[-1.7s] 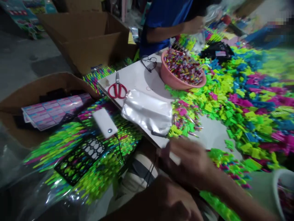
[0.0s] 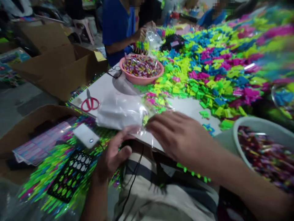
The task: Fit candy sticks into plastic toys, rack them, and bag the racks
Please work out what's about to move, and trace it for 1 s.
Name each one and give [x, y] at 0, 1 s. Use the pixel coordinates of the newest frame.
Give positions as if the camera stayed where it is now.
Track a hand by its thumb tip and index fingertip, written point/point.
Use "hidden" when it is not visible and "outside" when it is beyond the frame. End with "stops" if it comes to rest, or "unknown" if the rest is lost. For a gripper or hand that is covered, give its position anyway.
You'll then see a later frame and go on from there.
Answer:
clear plastic bag: [136, 123] [160, 188]
left hand: [129, 139]/[133, 124] [167, 184]/[148, 195]
right hand: [150, 129]/[147, 128] [194, 181]/[186, 165]

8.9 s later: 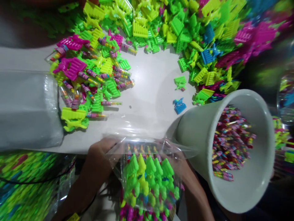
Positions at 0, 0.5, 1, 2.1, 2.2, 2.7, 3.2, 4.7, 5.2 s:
black rack of colorful candy toys: [148, 183] [148, 183] [148, 183] [148, 183] [148, 183] [148, 183] [148, 183] [148, 183] [152, 163]
clear plastic bag: [148, 158] [142, 155] [141, 158] [144, 164] [145, 164] [151, 153] [153, 152] [146, 160] [147, 159]
right hand: [155, 144]/[153, 146] [155, 163]/[151, 159] [160, 182]/[154, 175] [174, 198]/[169, 196] [175, 196]/[171, 195] [181, 177]/[175, 176] [182, 183]/[178, 179] [159, 198]/[157, 203] unknown

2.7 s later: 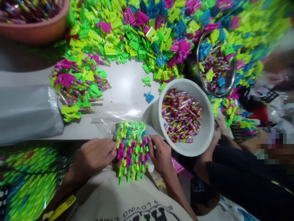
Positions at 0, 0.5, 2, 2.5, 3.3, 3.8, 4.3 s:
black rack of colorful candy toys: [132, 151] [132, 151] [132, 151] [132, 138] [131, 129] stops
clear plastic bag: [126, 126] [128, 126] [131, 141] [132, 140] [131, 135] [132, 138] [129, 135]
left hand: [115, 147]/[117, 147] [112, 151]/[117, 147] [112, 163]/[106, 168] [117, 163]/[114, 168] [119, 166]/[110, 170] [123, 164]/[110, 172] [118, 160]/[109, 167]
right hand: [148, 139]/[145, 140] [150, 143]/[146, 140] [142, 164]/[141, 167] unknown

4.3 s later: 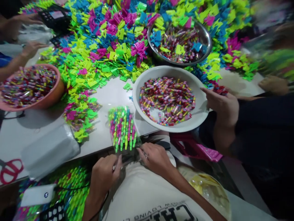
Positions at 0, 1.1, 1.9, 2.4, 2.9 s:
left hand: [120, 158]/[116, 166] [112, 159]/[110, 164] [114, 157]/[114, 156] [126, 159]/[130, 156] [129, 186]/[130, 171]
right hand: [139, 149]/[142, 153] [149, 146]/[150, 151] [149, 146]/[149, 150] [131, 157]/[131, 157] [144, 150]/[139, 149]

